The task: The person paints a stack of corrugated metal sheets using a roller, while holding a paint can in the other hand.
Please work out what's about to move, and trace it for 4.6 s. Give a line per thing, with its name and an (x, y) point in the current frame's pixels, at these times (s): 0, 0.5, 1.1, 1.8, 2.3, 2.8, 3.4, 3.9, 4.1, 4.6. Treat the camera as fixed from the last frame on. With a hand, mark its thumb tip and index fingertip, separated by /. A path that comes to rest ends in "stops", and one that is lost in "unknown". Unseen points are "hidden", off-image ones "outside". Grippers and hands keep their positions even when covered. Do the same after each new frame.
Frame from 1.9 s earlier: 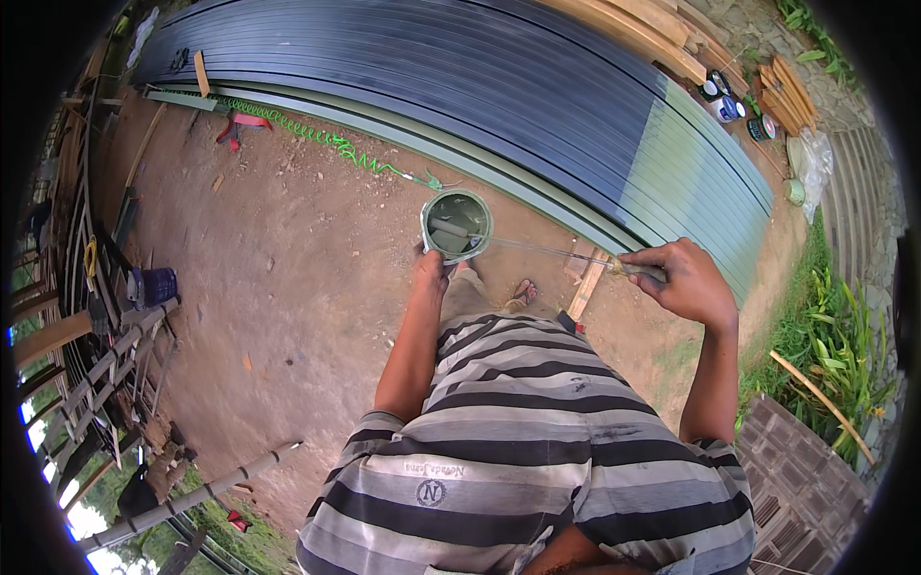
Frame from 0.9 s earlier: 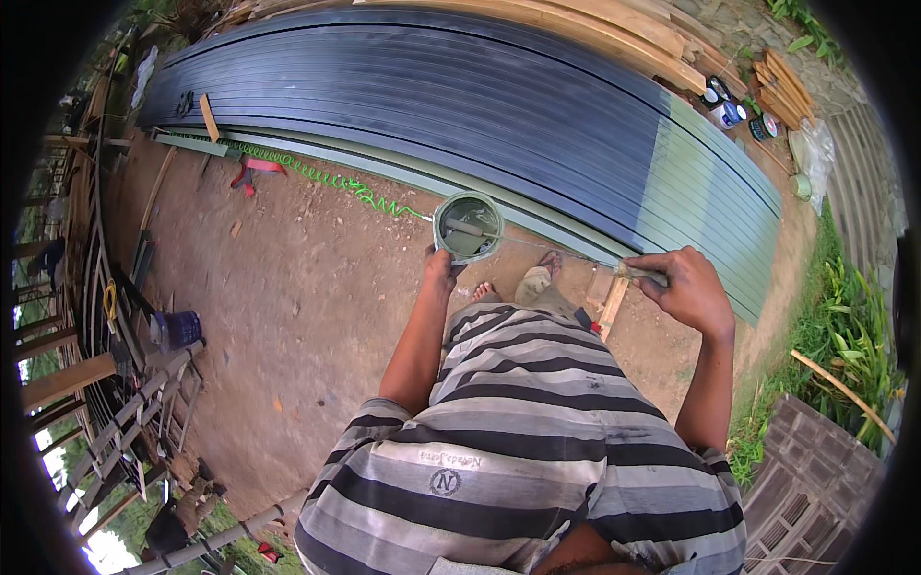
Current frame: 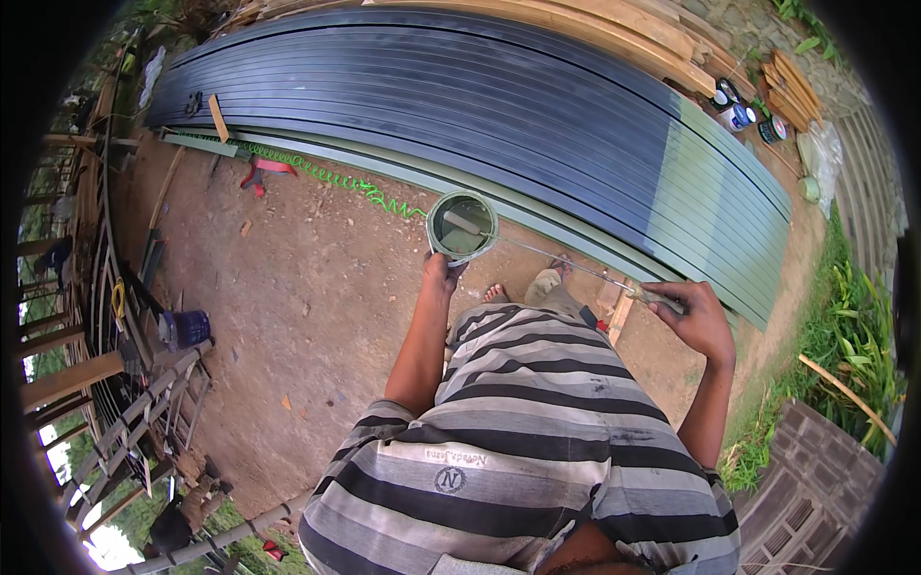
paint can with green paint: (462, 226) (452, 228) (450, 228) (451, 230) (459, 222) (501, 183) (488, 210) (483, 299) (490, 279) (508, 228)
long-handled paint roller: (564, 263) (558, 261) (556, 268) (559, 278) (576, 274) (665, 254) (679, 262) (687, 171) (690, 144) (679, 190)
left hand: (450, 249)/(447, 238) (440, 252)/(439, 241) (438, 250)/(440, 241) (440, 251)/(442, 242) (442, 238)/(450, 232) (482, 193)/(491, 191) (464, 216)/(474, 215) (483, 330)/(477, 325) (477, 361)/(474, 361) (476, 362)/(479, 365)
right hand: (654, 305)/(652, 285) (659, 315)/(657, 293) (658, 324)/(655, 302) (656, 329)/(653, 308) (665, 336)/(663, 315) (701, 342)/(703, 324) (680, 311)/(684, 295) (688, 204)/(686, 200) (692, 168)/(688, 170) (683, 234)/(680, 233)

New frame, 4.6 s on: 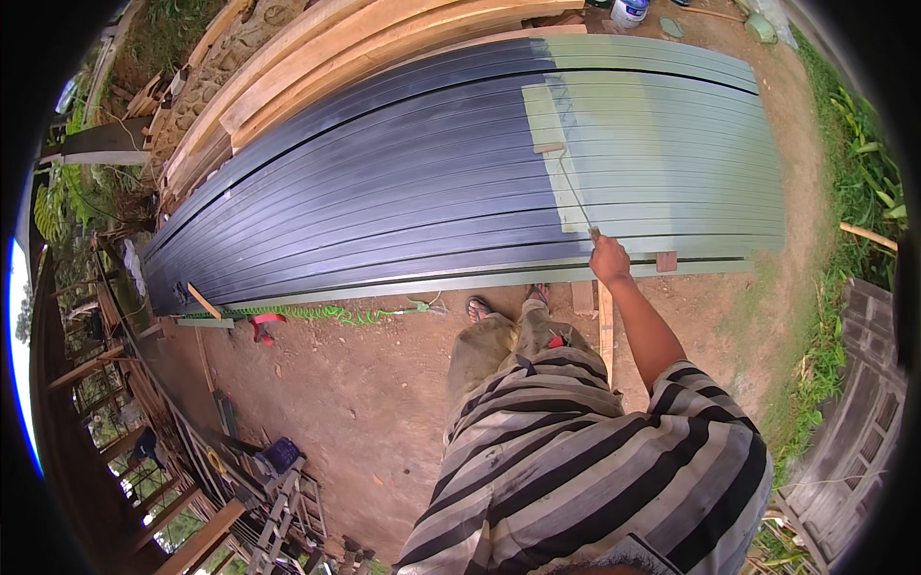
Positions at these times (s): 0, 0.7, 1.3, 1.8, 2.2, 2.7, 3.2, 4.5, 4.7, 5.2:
paint can with green paint: (400, 369) (387, 307) (435, 312) (405, 352) (423, 288) (443, 274) (408, 304) (510, 149) (510, 134) (494, 119)
long-handled paint roller: (574, 194) (614, 317) (622, 316) (617, 264) (619, 264) (629, 335) (628, 306) (572, 105) (574, 108) (557, 85)
left hand: (436, 463)/(437, 466) (356, 332)/(354, 336) (386, 317)/(393, 309) (370, 345)/(375, 341) (366, 299)/(377, 291) (381, 267)/(399, 258) (339, 284)/(356, 270) (522, 132)/(537, 145) (521, 120)/(536, 132) (507, 106)/(522, 116)
right hand: (599, 251)/(598, 246) (628, 379)/(627, 358) (632, 376)/(633, 356) (626, 317)/(625, 310) (632, 313)/(631, 308) (634, 391)/(636, 379) (637, 361)/(637, 346) (601, 156)/(597, 139) (601, 161)/(598, 142) (578, 130)/(577, 114)

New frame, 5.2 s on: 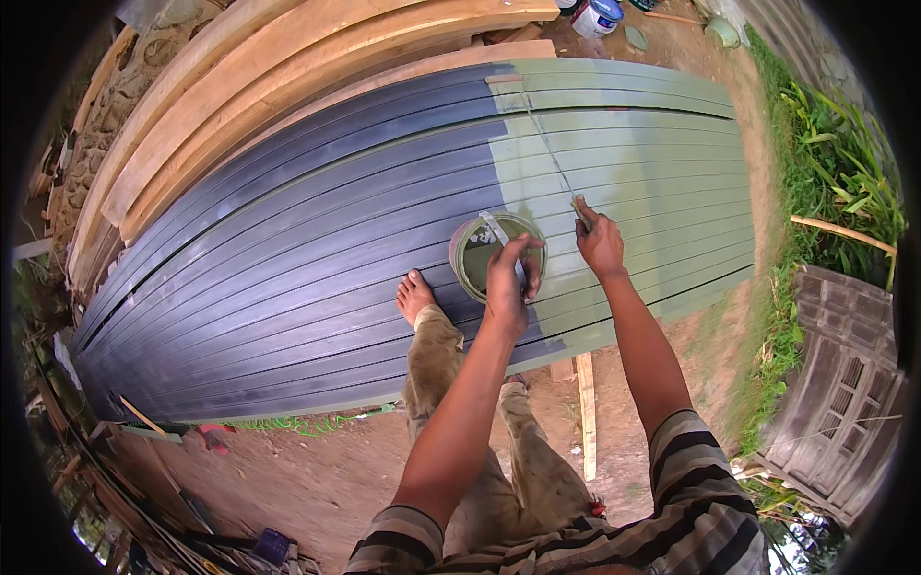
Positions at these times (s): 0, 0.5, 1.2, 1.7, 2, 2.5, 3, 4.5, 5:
paint can with green paint: (497, 256) (499, 257) (486, 269) (499, 263) (510, 272) (510, 269) (509, 266) (504, 278) (486, 276)
long-handled paint roller: (550, 154) (561, 180) (565, 197) (576, 190) (576, 190) (574, 164) (573, 184) (541, 132) (561, 199)
left hand: (520, 235)/(539, 246) (505, 230)/(527, 241) (492, 238)/(513, 247) (507, 244)/(526, 254) (513, 249)/(531, 260) unknown
right hand: (580, 222)/(578, 198) (599, 264)/(595, 239) (601, 275)/(599, 249) (614, 268)/(613, 245) (609, 271)/(609, 247) (604, 240)/(601, 215) (603, 265)/(601, 239) (573, 190)/(570, 165) (596, 277)/(592, 251)

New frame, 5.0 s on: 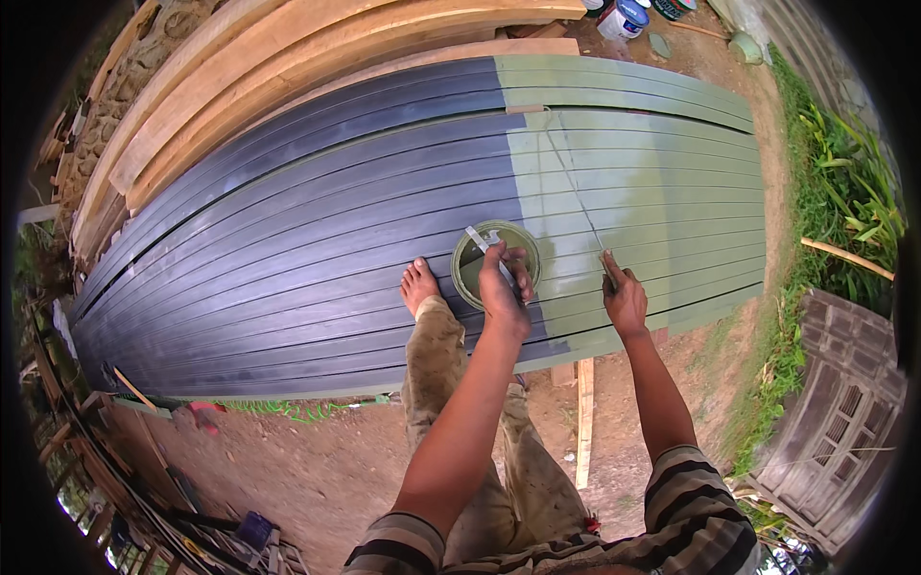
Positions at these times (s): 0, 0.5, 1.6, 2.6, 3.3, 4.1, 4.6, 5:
long-handled paint roller: (577, 194) (561, 173) (547, 144) (521, 177) (551, 188) stops
right hand: (608, 278)/(606, 250) (588, 259)/(587, 232) (575, 224)/(571, 196) (542, 258)/(548, 244) (580, 283)/(582, 252) (576, 278)/(572, 245) stops

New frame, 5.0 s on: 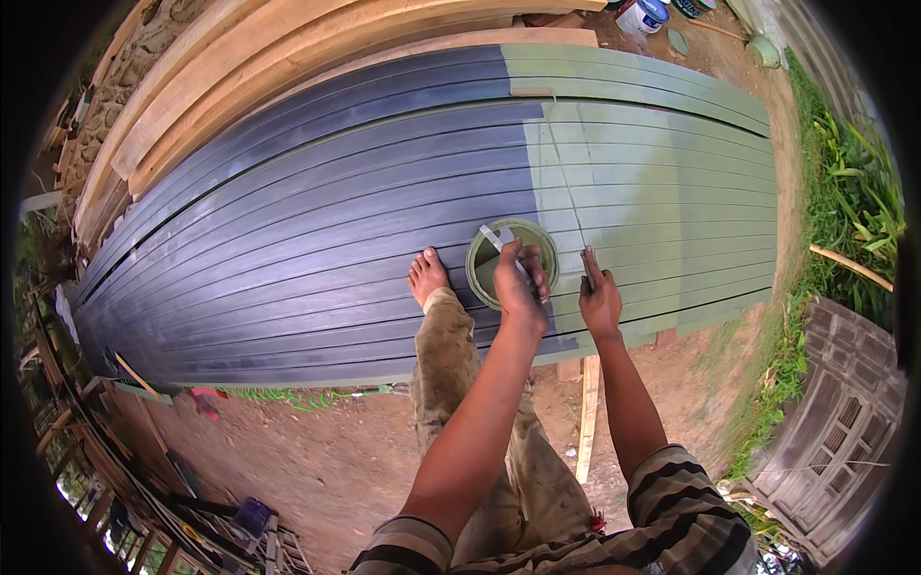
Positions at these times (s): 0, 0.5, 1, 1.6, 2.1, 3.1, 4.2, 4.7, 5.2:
paint can with green paint: (512, 262) (520, 266) (521, 266) (531, 274) (530, 273) (514, 298) (505, 313) (492, 313) (490, 312)
long-handled paint roller: (566, 180) (582, 117) (591, 202) (617, 200) (620, 223) (620, 428) (585, 320) (572, 214) (580, 208)
left hand: (516, 240)/(536, 251) (523, 245)/(542, 258) (526, 244)/(546, 257) (531, 250)/(548, 264) (531, 254)/(550, 266) (481, 276)/(503, 279) (464, 292)/(485, 295) stops
right hand: (589, 277)/(588, 245) (597, 182)/(599, 149) (613, 298)/(615, 266) (641, 298)/(641, 266) (645, 316)/(645, 286) (635, 499)/(637, 481) (597, 413)/(599, 386) (585, 299)/(583, 265) (599, 293)/(593, 259)

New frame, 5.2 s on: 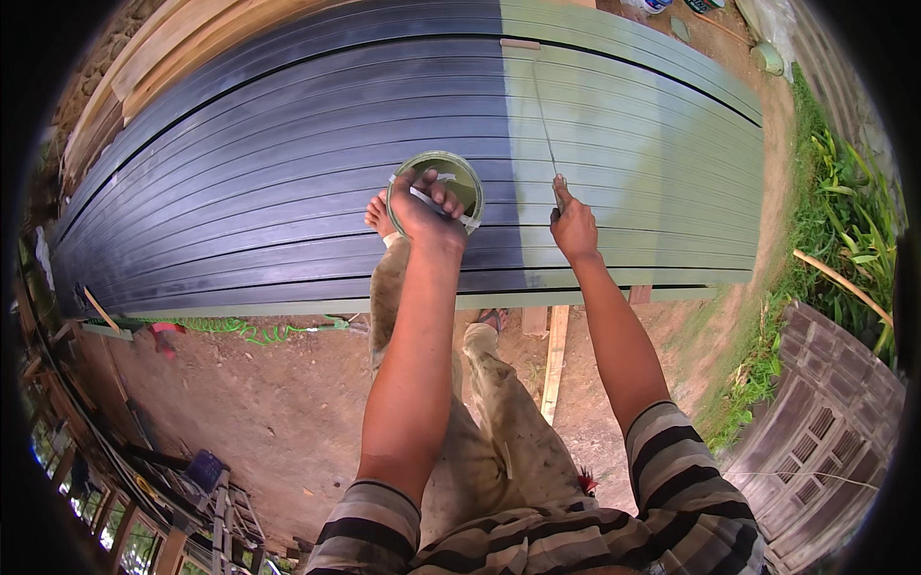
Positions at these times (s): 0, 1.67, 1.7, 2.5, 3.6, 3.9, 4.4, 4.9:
paint can with green paint: (437, 194) (442, 212) (442, 210) (446, 189) (423, 117) (450, 158) (476, 234) (456, 218)
long-handled paint roller: (545, 126) (536, 164) (537, 184) (540, 252) (550, 319) (540, 366) (525, 373) (513, 320)
left hand: (408, 172)/(429, 176) (409, 186)/(428, 191) (408, 185)/(426, 190) (408, 164)/(427, 168) (418, 98)/(438, 108) (423, 134)/(447, 147) (445, 183)/(464, 198) (445, 207)/(446, 212)
right hand: (562, 214)/(557, 179) (542, 239)/(550, 253) (543, 254)/(551, 267) (553, 344)/(560, 353) (565, 401)/(571, 408) (556, 444)/(562, 449) (531, 453)/(532, 455) (555, 435)/(567, 424)

